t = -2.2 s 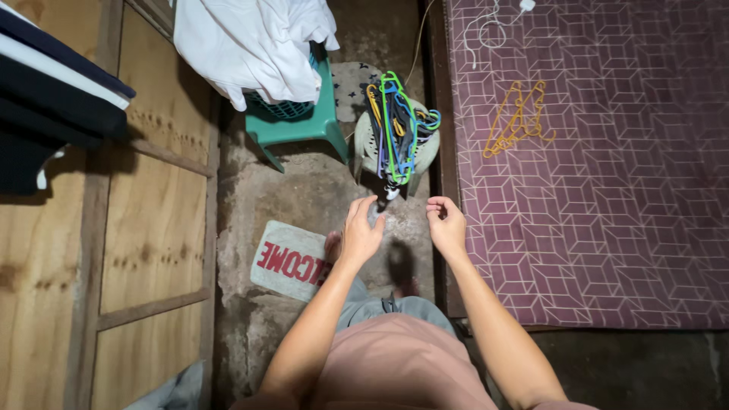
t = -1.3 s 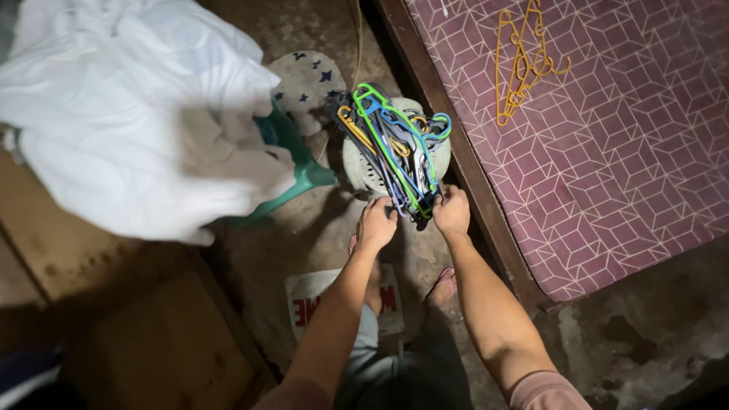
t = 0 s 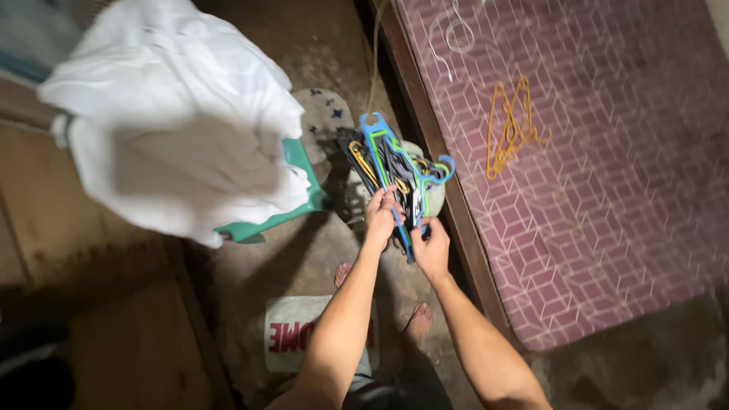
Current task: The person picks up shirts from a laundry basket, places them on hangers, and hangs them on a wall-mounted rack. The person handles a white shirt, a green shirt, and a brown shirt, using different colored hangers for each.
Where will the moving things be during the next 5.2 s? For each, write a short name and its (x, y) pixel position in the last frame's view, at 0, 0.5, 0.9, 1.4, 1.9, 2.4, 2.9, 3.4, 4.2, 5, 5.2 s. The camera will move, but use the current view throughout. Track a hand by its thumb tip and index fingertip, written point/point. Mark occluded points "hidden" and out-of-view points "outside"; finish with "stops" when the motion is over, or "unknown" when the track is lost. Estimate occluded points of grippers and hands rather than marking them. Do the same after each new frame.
blue plastic hanger: (401, 182) (366, 209) (333, 162) (258, 146) (182, 150) (211, 128) (291, 150) (305, 180) (385, 186) (413, 206) (410, 200)
white polo shirt: (182, 120) (182, 120) (182, 120) (154, 144) (97, 145) (132, 193) (227, 166) (285, 207) (335, 245) (334, 239) (316, 237)
green plastic hanger: (399, 180) (262, 213) stops
left hand: (391, 193)/(396, 187) (317, 224)/(321, 215) (233, 215)/(211, 200) (193, 199)/(195, 200) (29, 171)/(44, 168) (122, 221)/(137, 222) (220, 215)/(225, 210) (247, 232)/(237, 224) (295, 259)/(296, 246) (250, 232)/(258, 222) (226, 241)/(223, 220)
right hand: (417, 229)/(421, 225) (369, 227)/(360, 242) (265, 194)/(279, 155) (217, 151)/(224, 157) (149, 220)/(147, 218) (151, 155)/(129, 170) (256, 168)/(229, 159) (289, 213)/(263, 210) (356, 209)/(352, 205) (388, 234)/(384, 230) (367, 257)/(371, 243)

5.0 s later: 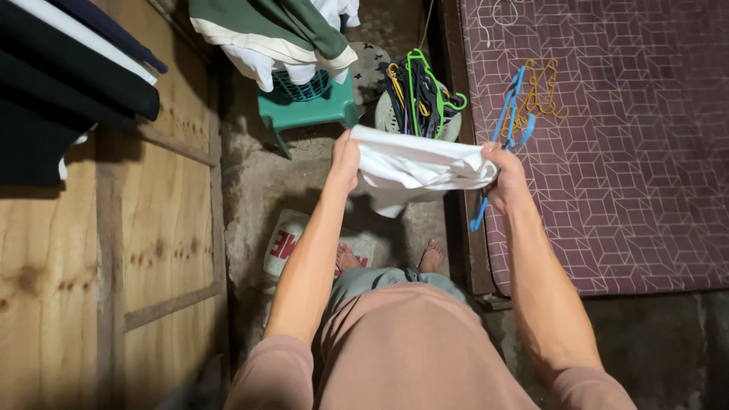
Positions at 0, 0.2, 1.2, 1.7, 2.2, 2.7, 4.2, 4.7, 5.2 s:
blue plastic hanger: (502, 142) (502, 135) (422, 179) (415, 172) (455, 154) (450, 166) (397, 132) (379, 129) (379, 144)
white polo shirt: (419, 169) (409, 158) (345, 156) (382, 151) (405, 136) (408, 156) (366, 167) (365, 165) (393, 170)
left hand: (361, 139)/(368, 133) (356, 129)/(361, 108) (331, 124)/(335, 121) (378, 140)/(377, 120) (438, 159)/(435, 133) (383, 101)/(377, 116) (383, 131)/(371, 130) (360, 127)/(352, 131) (369, 150)/(355, 146)
right hand: (488, 149)/(483, 148) (466, 167)/(469, 158) (440, 186)/(432, 191) (420, 173)/(417, 176) (441, 154)/(435, 146) (435, 164)/(431, 161) (422, 175)/(420, 169) (413, 161)/(408, 158) (447, 116)/(437, 118)

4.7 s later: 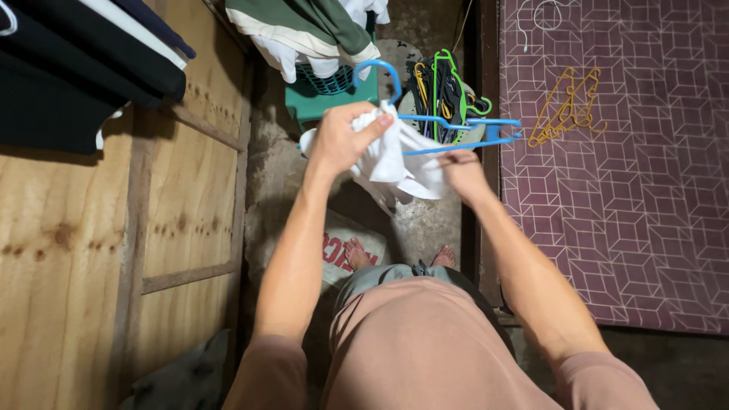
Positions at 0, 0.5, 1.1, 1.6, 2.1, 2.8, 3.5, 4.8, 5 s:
blue plastic hanger: (410, 123) (408, 139) (401, 130) (404, 129) (413, 131) (491, 126) (467, 135) (476, 134) (475, 136)
white polo shirt: (390, 159) (418, 167) (422, 159) (416, 158) (410, 165) (436, 151) (441, 159) (452, 155) (452, 155)
left hand: (390, 119)/(382, 123) (397, 144)/(382, 139) (403, 144)/(392, 144) (406, 144)/(393, 143) (412, 146)/(398, 138) (312, 126)/(314, 118) (380, 139)/(383, 121) (406, 140)/(410, 127) (414, 137)/(418, 123)
right hand: (439, 160)/(433, 157) (480, 116)/(469, 117) (471, 136)/(473, 121) (439, 152)/(432, 135) (444, 156)/(442, 140) (508, 148)/(511, 145) (494, 152)/(499, 147) stops

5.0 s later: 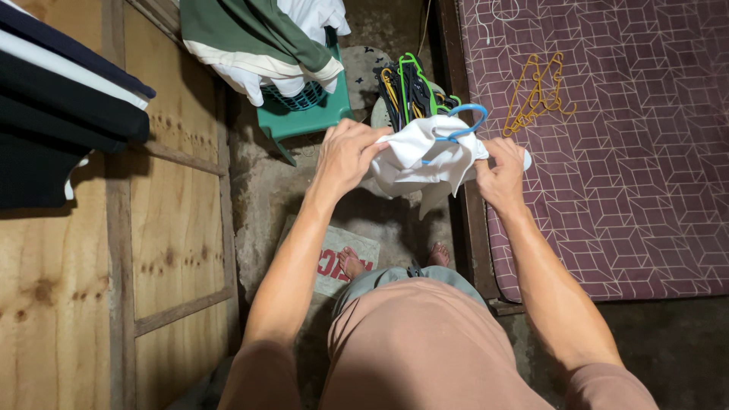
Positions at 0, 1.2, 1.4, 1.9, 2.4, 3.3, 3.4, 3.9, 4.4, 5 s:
blue plastic hanger: (444, 139) (382, 127) (395, 128) (407, 129) (390, 121) (396, 107) (396, 105) (396, 106) (406, 111) (403, 109)
white polo shirt: (424, 159) (402, 156) (402, 157) (406, 159) (392, 155) (401, 140) (401, 135) (383, 135) (401, 142) (400, 142)
left hand: (385, 144)/(387, 131) (340, 139)/(339, 134) (356, 139)/(355, 134) (371, 144)/(369, 130) (363, 133)/(363, 125) (373, 136)/(375, 143) (376, 138)/(382, 142) (423, 159)/(409, 151) (393, 158)/(390, 154) (414, 134)/(405, 131)
right hand: (469, 153)/(473, 148) (524, 152)/(530, 135) (474, 152)/(484, 127) (457, 143)/(453, 123) (452, 142)/(465, 118) (457, 131)/(464, 126) (456, 131)/(464, 126) (450, 134)/(458, 127) (460, 136)/(469, 129) (454, 137)/(462, 131)

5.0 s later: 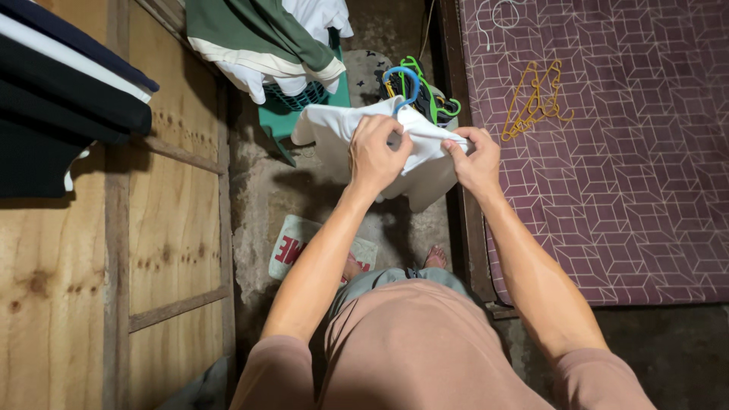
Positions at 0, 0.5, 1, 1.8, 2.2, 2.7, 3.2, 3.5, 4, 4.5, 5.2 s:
blue plastic hanger: (396, 114) (403, 115) (394, 101) (297, 57) (82, 119) outside outside outside outside outside hidden
white polo shirt: (393, 146) (403, 150) (404, 142) (335, 137) (193, 179) outside outside outside outside outside outside
left hand: (407, 137)/(399, 134) (365, 120)/(364, 114) (348, 110)/(346, 103) (293, 130)/(258, 108) (174, 176)/(109, 171) outside outside outside outside outside outside
right hand: (445, 142)/(454, 137) (458, 136)/(464, 127) (485, 137)/(488, 108) (377, 117)/(378, 116) (216, 166)/(237, 159) outside outside outside outside outside outside

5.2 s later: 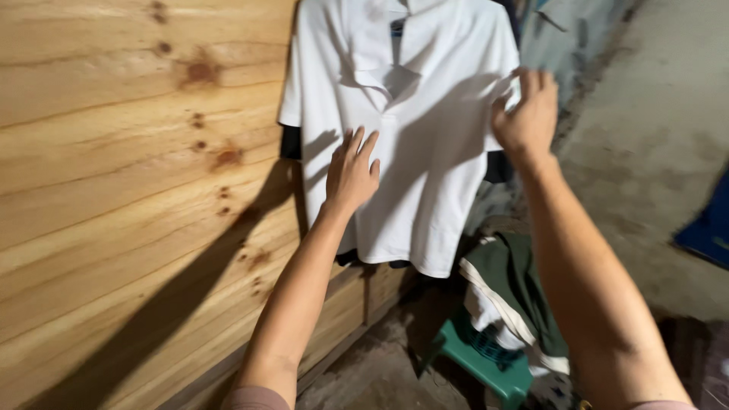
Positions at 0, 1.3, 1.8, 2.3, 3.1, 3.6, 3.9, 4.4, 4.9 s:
green shirt with cream trim: (513, 290) (513, 290) (513, 290) (513, 290) (513, 290) (381, 287) (395, 297) (404, 302) (417, 330)
left hand: (376, 162)/(373, 133) outside outside outside (403, 349)/(394, 327) (407, 334)/(394, 326) (400, 323)/(397, 314) (404, 347)/(397, 349) (438, 362)/(417, 329)
right hand: (507, 96)/(515, 74) outside outside outside (439, 363)/(436, 355) (418, 340)/(405, 333) (418, 333)/(403, 329) (402, 332)/(401, 315) (468, 375)/(447, 350)

